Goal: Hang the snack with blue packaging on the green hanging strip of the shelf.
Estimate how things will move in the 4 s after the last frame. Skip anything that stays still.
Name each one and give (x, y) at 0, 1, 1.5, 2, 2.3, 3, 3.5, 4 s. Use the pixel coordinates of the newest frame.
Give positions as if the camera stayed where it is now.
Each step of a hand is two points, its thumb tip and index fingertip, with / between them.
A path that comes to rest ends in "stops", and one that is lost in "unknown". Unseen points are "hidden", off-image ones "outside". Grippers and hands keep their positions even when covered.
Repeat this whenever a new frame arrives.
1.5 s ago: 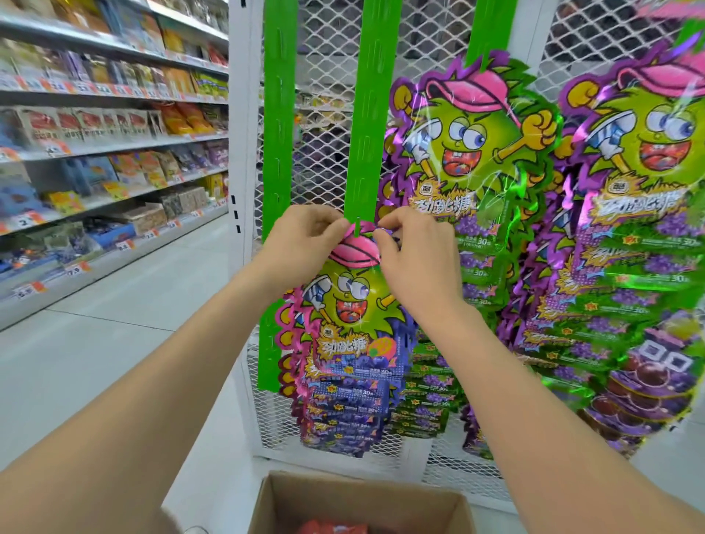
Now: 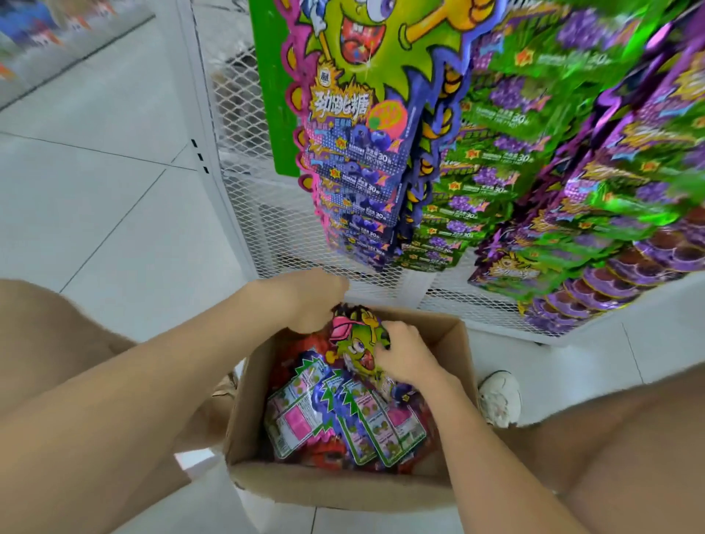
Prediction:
blue cartoon candy packet: (361, 350) (376, 139) (403, 36) (396, 69) (378, 65) stops
blue cartoon candy packet: (390, 425) hidden hidden hidden hidden (377, 404) (357, 356) (341, 312)
left hand: (327, 308)/(334, 293) outside outside outside outside (326, 337)/(318, 347) (333, 334)/(331, 319) (308, 224)/(313, 226)
right hand: (380, 348)/(373, 350) outside outside outside outside (359, 423)/(380, 386) (365, 371)/(369, 376) (369, 319)/(373, 293)

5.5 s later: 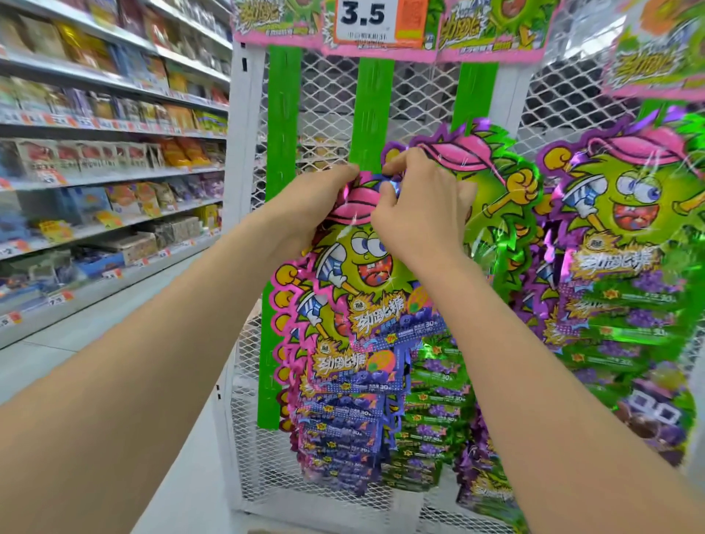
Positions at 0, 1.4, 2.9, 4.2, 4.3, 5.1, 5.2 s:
blue cartoon candy packet: (374, 264) (367, 286) (337, 309) stops
blue cartoon candy packet: hidden hidden outside (374, 243) (377, 236) (377, 236) (380, 228)
left hand: (369, 170)/(365, 194) (356, 199)/(354, 210) outside (345, 157)/(355, 172) (354, 148)/(351, 167) (364, 150)/(368, 165) (367, 133)/(371, 156)
right hand: (391, 185)/(390, 165) (381, 210)/(386, 198) outside (399, 171)/(409, 150) (394, 146)/(404, 141) (389, 145)/(397, 146) (397, 133)/(404, 132)

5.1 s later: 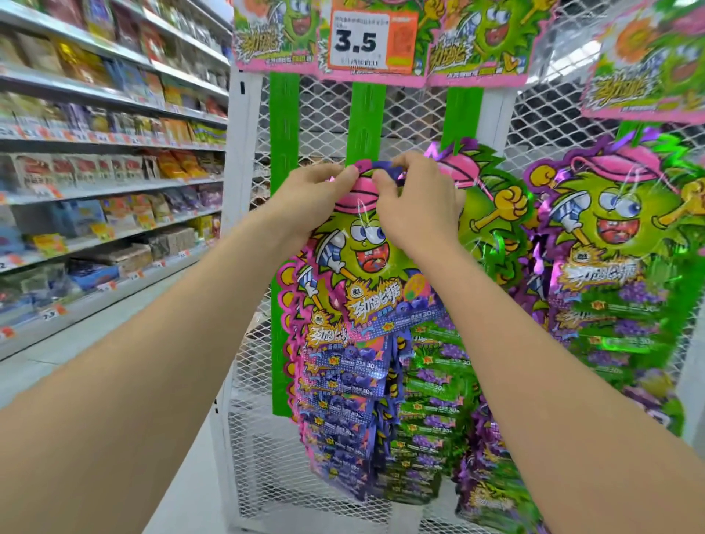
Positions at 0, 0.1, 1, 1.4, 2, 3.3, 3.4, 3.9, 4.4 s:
blue cartoon candy packet: (372, 251) (375, 244) (355, 265) (334, 310) stops
blue cartoon candy packet: outside outside outside outside outside (362, 309) (367, 259) (369, 198) (374, 217)
left hand: (359, 170)/(363, 184) (361, 154)/(366, 175) (353, 186)/(350, 181) (333, 382)/(335, 378) outside (339, 232)/(342, 196) (347, 175)/(346, 153) (360, 112)/(352, 138) (364, 117)/(366, 144)
right hand: (383, 165)/(391, 165) (390, 154)/(397, 153) (376, 191)/(394, 196) (352, 429)/(344, 427) outside (395, 260)/(391, 240) (400, 205)/(406, 185) (395, 105)/(386, 112) (393, 129)/(391, 137)

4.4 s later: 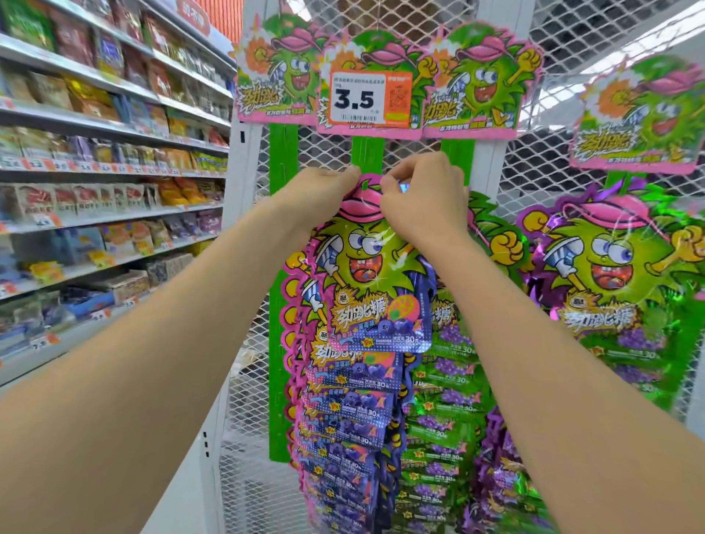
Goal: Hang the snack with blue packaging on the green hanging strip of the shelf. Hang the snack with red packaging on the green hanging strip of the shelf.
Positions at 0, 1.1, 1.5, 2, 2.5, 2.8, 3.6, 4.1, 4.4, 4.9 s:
blue cartoon candy packet: (369, 264) (331, 263) stops
left hand: (359, 165)/(361, 189) (280, 371)/(258, 367) (252, 384)/(218, 364) (390, 304)/(385, 259) (396, 311)/(383, 248) (381, 317)/(374, 250) (373, 344)/(354, 261) (340, 353)/(295, 310) (309, 525)/(302, 514) outside
right hand: (387, 176)/(386, 183) (345, 421)/(396, 383) (343, 405)/(376, 370) (421, 307)/(419, 310) (450, 196)/(482, 174) (462, 183)/(476, 183) (451, 260)/(493, 212) (368, 473)/(353, 448) outside outside

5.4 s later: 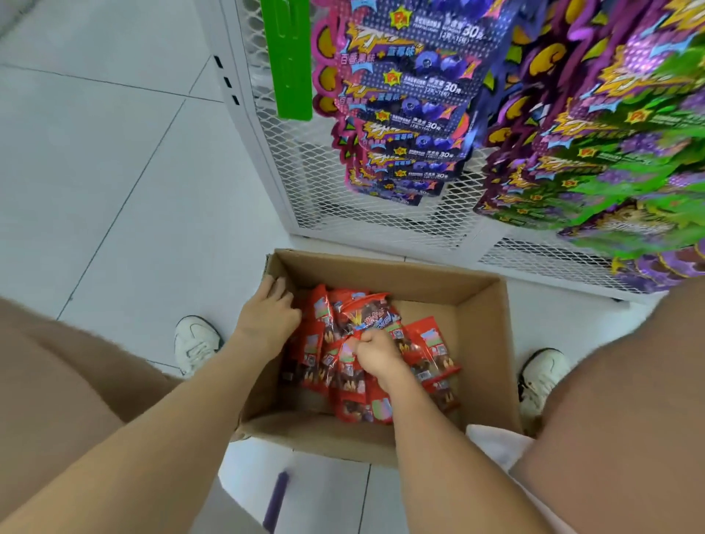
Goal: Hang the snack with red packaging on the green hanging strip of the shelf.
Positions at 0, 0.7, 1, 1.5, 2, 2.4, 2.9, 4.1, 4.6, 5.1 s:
red snack packet: (350, 369) (324, 247) (329, 169) (373, 155) (355, 213) (347, 211) (355, 229) (289, 132) stops
red snack packet: hidden (385, 396) (385, 396) (385, 396) (385, 396) (385, 396) (385, 396) (385, 396) (381, 373) (335, 329)
green hanging strip: (289, 57) (289, 57) (289, 57) outside outside outside outside outside stops
left hand: (279, 324)/(282, 322) (334, 210)/(309, 206) (328, 54)/(303, 84) outside outside (295, 107)/(305, 151) (325, 116)/(332, 165) (334, 250)/(346, 227) unknown
right hand: (353, 343)/(366, 349) (341, 196)/(366, 170) (320, 157)/(311, 68) (391, 102)/(370, 104) (348, 154)/(348, 163) (339, 144)/(336, 171) (352, 148)/(372, 198) (378, 332)/(386, 337) (374, 396)/(418, 349) (371, 301)/(353, 307)

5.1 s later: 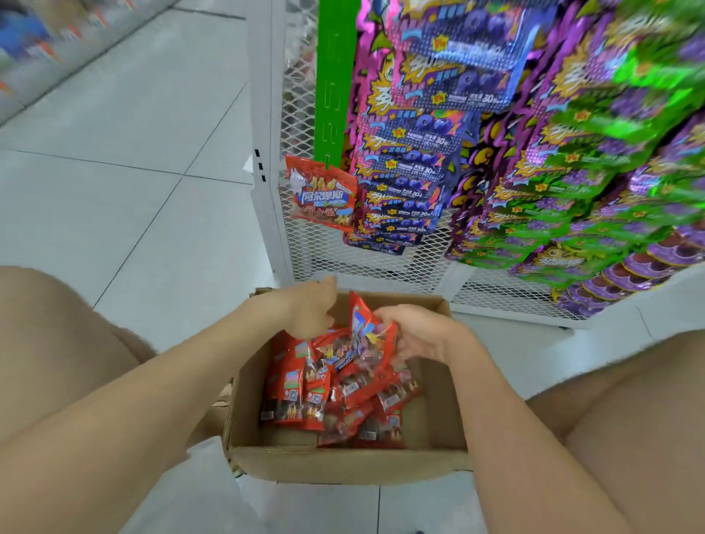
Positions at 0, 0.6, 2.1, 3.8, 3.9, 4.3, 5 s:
red snack packet: (371, 334) (360, 208) (350, 200) (349, 211) (344, 187) stops
red snack packet: (347, 424) (347, 424) (347, 424) (347, 424) (347, 424) (350, 409) (346, 304)
green hanging strip: (333, 83) (333, 83) outside (360, 31) stops
left hand: (333, 316)/(330, 284) (325, 170)/(325, 161) (326, 120)/(330, 150) (341, 205)/(317, 151) (337, 220)/(322, 173) (338, 345)/(337, 337) (332, 293)/(317, 298)
right hand: (379, 328)/(363, 336) (357, 212)/(362, 211) (343, 184)/(361, 209) (365, 239)/(372, 237) (372, 275)/(377, 270) (348, 408)/(359, 409) (371, 279)/(375, 281)

